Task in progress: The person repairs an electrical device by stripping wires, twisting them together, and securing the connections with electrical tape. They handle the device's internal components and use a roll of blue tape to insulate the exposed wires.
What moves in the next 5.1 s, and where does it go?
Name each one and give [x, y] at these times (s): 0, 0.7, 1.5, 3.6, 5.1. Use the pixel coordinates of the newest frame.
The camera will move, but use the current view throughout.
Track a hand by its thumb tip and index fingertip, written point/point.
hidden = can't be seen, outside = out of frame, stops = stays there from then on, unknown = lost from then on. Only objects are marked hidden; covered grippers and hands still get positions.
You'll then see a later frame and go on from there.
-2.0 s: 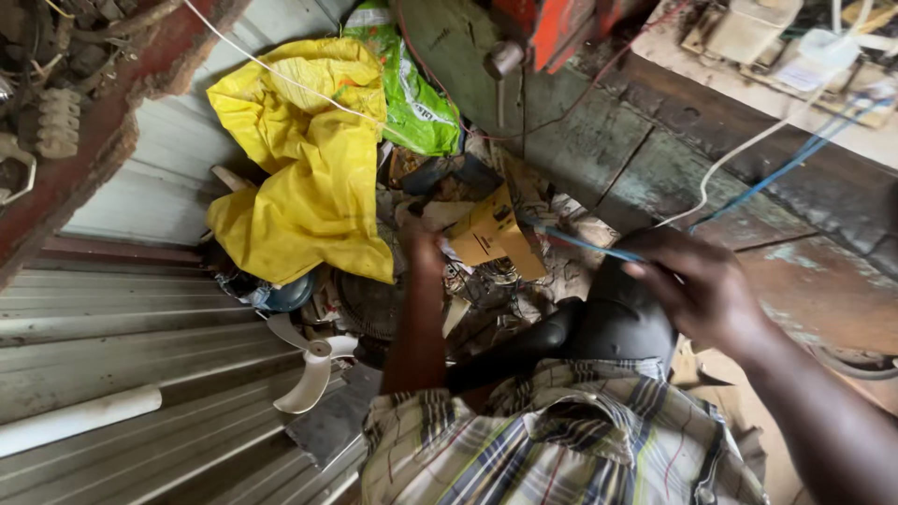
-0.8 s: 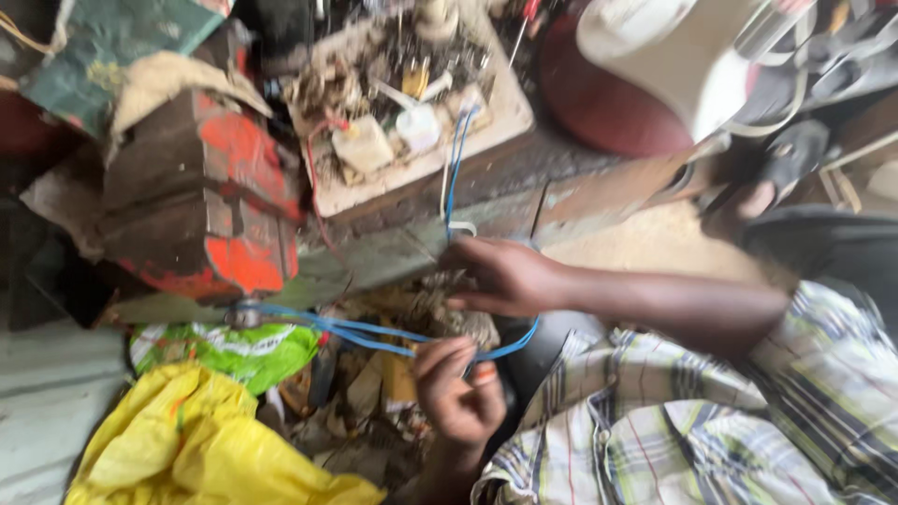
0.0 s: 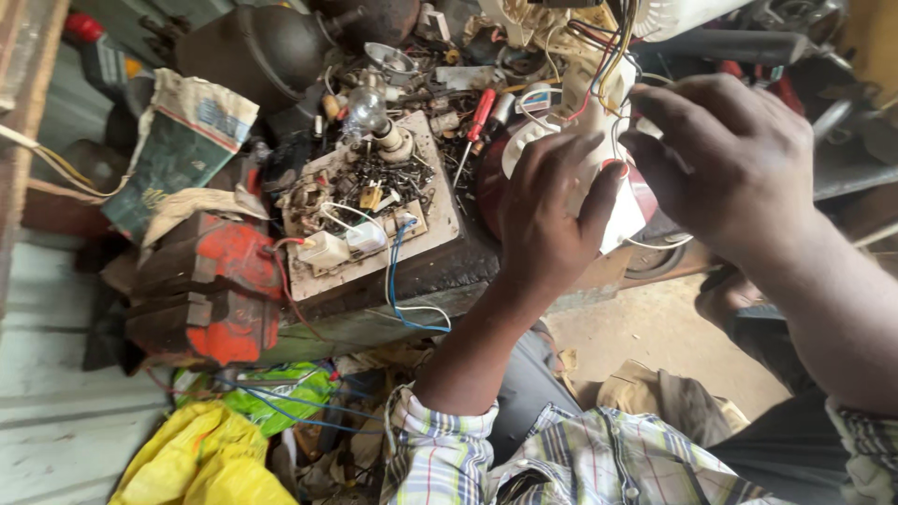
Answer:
white table fan with maroon base and exposed motor wiring: [589, 133] [589, 133] [589, 133] [589, 133] [579, 158]
small grey capacitor with red end and white leads: hidden hidden [622, 200] hidden [321, 146]
left hand: [619, 170]/[596, 138] [617, 168]/[608, 143] [612, 180]/[608, 178] [298, 120]/[278, 120] [634, 196]/[576, 154]
right hand: [628, 131]/[639, 97] [637, 159]/[644, 141] [639, 134]/[633, 128] [703, 325]/[705, 320] [657, 374]/[658, 360]

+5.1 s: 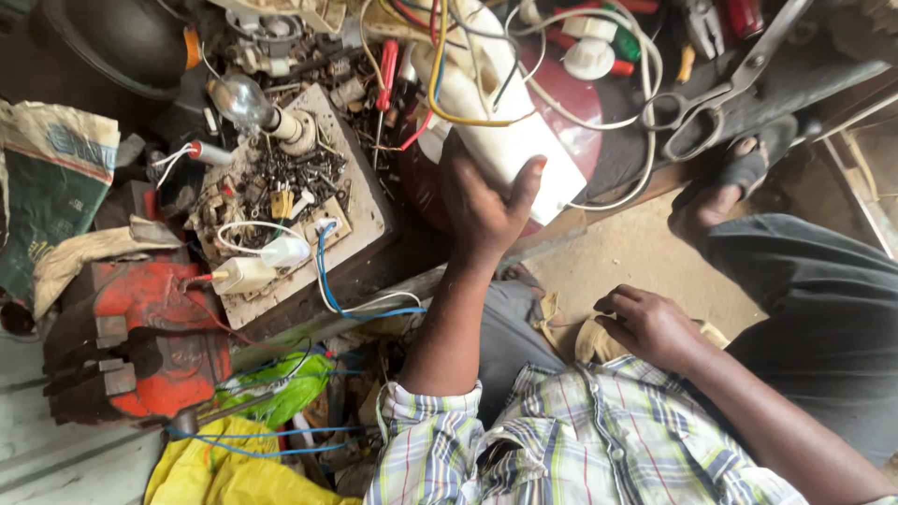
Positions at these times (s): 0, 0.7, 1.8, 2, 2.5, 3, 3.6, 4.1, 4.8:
white table fan with maroon base and exposed motor wiring: [491, 112] [496, 119] [495, 116] [497, 115] [486, 112] [510, 121] [513, 105] [517, 108] [481, 160]
left hand: [544, 165]/[472, 128] [547, 169]/[471, 127] [548, 170]/[481, 131] [546, 166]/[478, 123] [534, 165]/[471, 124] [544, 177]/[469, 124] [541, 180]/[474, 127] [539, 173]/[473, 123] [514, 227]/[433, 186]
right hand: [602, 324]/[603, 310] [605, 323]/[605, 308] [863, 92]/outside [868, 78]/outside unknown

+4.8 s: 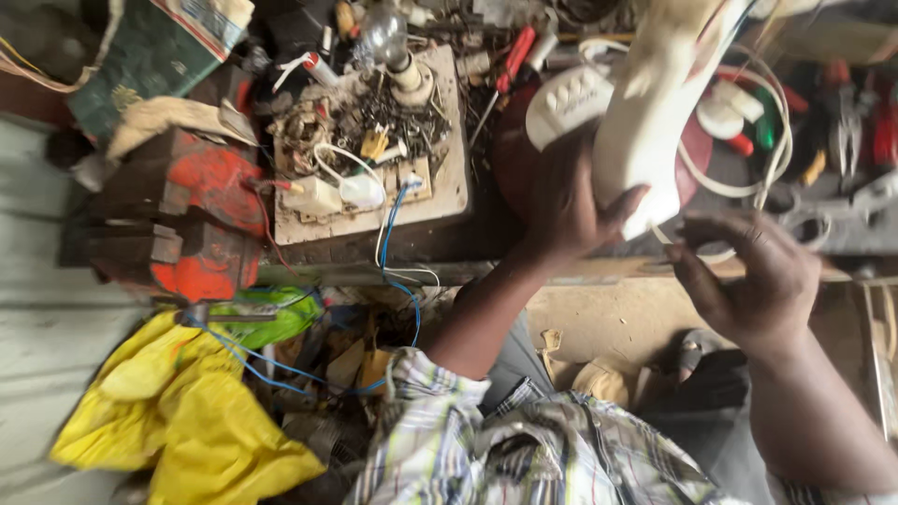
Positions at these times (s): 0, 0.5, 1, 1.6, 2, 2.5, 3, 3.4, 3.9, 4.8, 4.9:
white table fan with maroon base and exposed motor wiring: [648, 119] [605, 184] [605, 184] [605, 184] [605, 184] [605, 184] [605, 184] [609, 186] [621, 183] [629, 176] [628, 175]
left hand: [643, 191]/[596, 125] [620, 273]/[598, 217] [637, 245]/[622, 188] [649, 266]/[629, 206] [621, 244]/[623, 221] [600, 241]/[602, 230] [588, 223]/[596, 195] [599, 207]/[620, 168] [613, 210]/[611, 191] [612, 217]/[620, 193] [614, 218]/[621, 193]
right hand: [680, 242]/[696, 222] [669, 219]/[680, 169] [717, 208]/[716, 200] [688, 259]/[700, 260] [701, 258]/[712, 257] [714, 260]/[733, 253] [727, 252]/[746, 245] [718, 254]/[740, 255] [721, 254]/[736, 253] [678, 241]/[685, 217] [639, 249]/[656, 193]

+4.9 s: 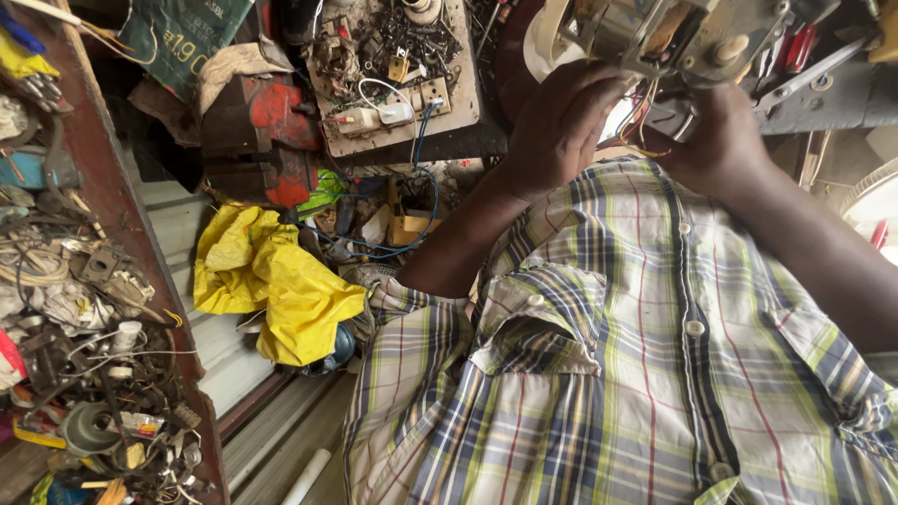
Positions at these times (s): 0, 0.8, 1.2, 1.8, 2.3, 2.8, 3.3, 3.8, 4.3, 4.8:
white table fan with maroon base and exposed motor wiring: [631, 56] [620, 43] [627, 45] [609, 106] [634, 112] [625, 102] [624, 91] [631, 87] [645, 88] [618, 85]
left hand: [614, 103]/[623, 76] [596, 95]/[606, 78] [596, 102]/[604, 83] [546, 85]/[567, 79] [608, 82]/[604, 88] [604, 83]/[617, 80] [595, 89]/[610, 94] [612, 98]/[618, 99] [609, 106]/[617, 112] [644, 105]/[641, 90]
right hand: [637, 136]/[659, 76] [612, 117]/[628, 80] [652, 68]/[630, 61] [664, 102]/[672, 73] [678, 64]/[675, 72] [642, 84]/[628, 80] [634, 63]/[616, 63] [641, 79]/[630, 62] [632, 98]/[630, 65] [717, 141]/[733, 138]

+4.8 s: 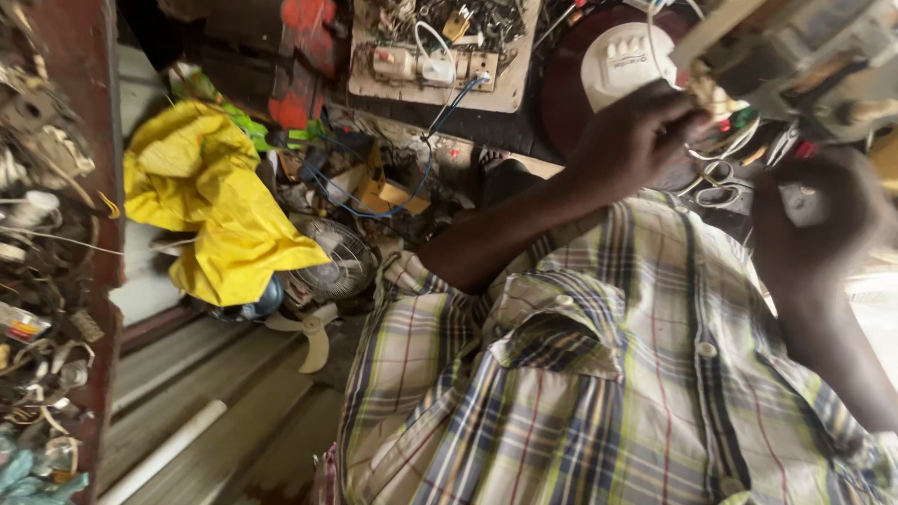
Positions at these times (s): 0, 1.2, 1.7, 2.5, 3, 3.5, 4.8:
white table fan with maroon base and exposed motor wiring: [702, 91] [685, 97] [723, 112] [714, 122] [703, 132] [697, 134] [708, 86]
left hand: [705, 125]/[703, 112] [708, 79]/[717, 39] [734, 92]/[750, 76] [741, 100]/[763, 82] [741, 107]/[761, 92] [745, 111]/[766, 94] [741, 108]/[760, 124]
right hand: [759, 175]/[774, 176] [766, 124]/[747, 122] [813, 125]/[803, 140] [795, 140]/[789, 125] [783, 167]/[777, 130] [782, 155]/[780, 127] [743, 126]/[738, 138]

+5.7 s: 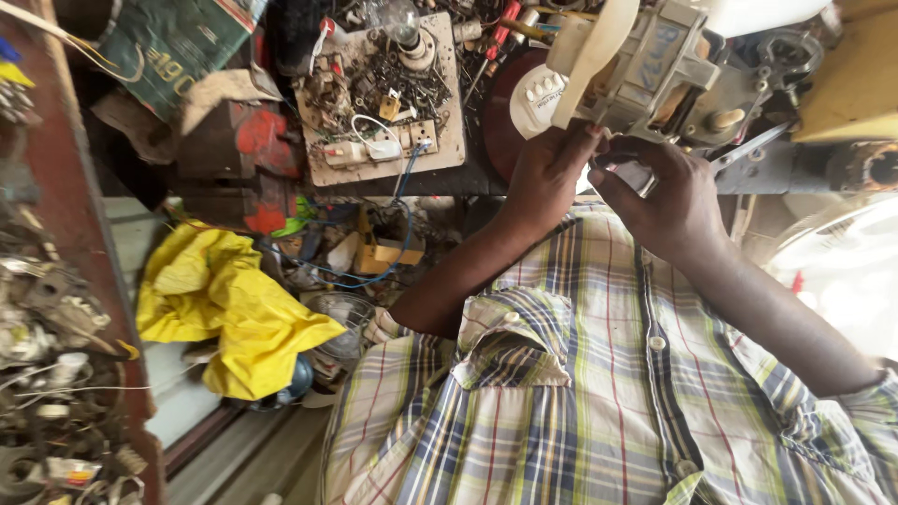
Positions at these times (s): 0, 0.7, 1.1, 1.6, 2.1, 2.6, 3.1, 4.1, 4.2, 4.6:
white table fan with maroon base and exposed motor wiring: [610, 98] [606, 101] [605, 102] [598, 108] [591, 108] [586, 107] [566, 97] [599, 93] stops
left hand: [592, 126]/[609, 149] [600, 129]/[599, 157] [607, 132]/[606, 157] [600, 159]/[607, 154] [592, 150]/[597, 164] [569, 141]/[574, 147] [580, 139]/[587, 136] [601, 143]/[612, 144] [605, 141]/[609, 152] [610, 164]/[609, 137]
right hand: [599, 178]/[612, 147] [634, 173]/[615, 157] [652, 175]/[602, 122] [643, 222]/[609, 142] [625, 207]/[603, 136] [600, 185]/[634, 120] [574, 143]/[582, 111] [625, 168]/[631, 153] [626, 171]/[635, 159] [633, 172]/[643, 160]

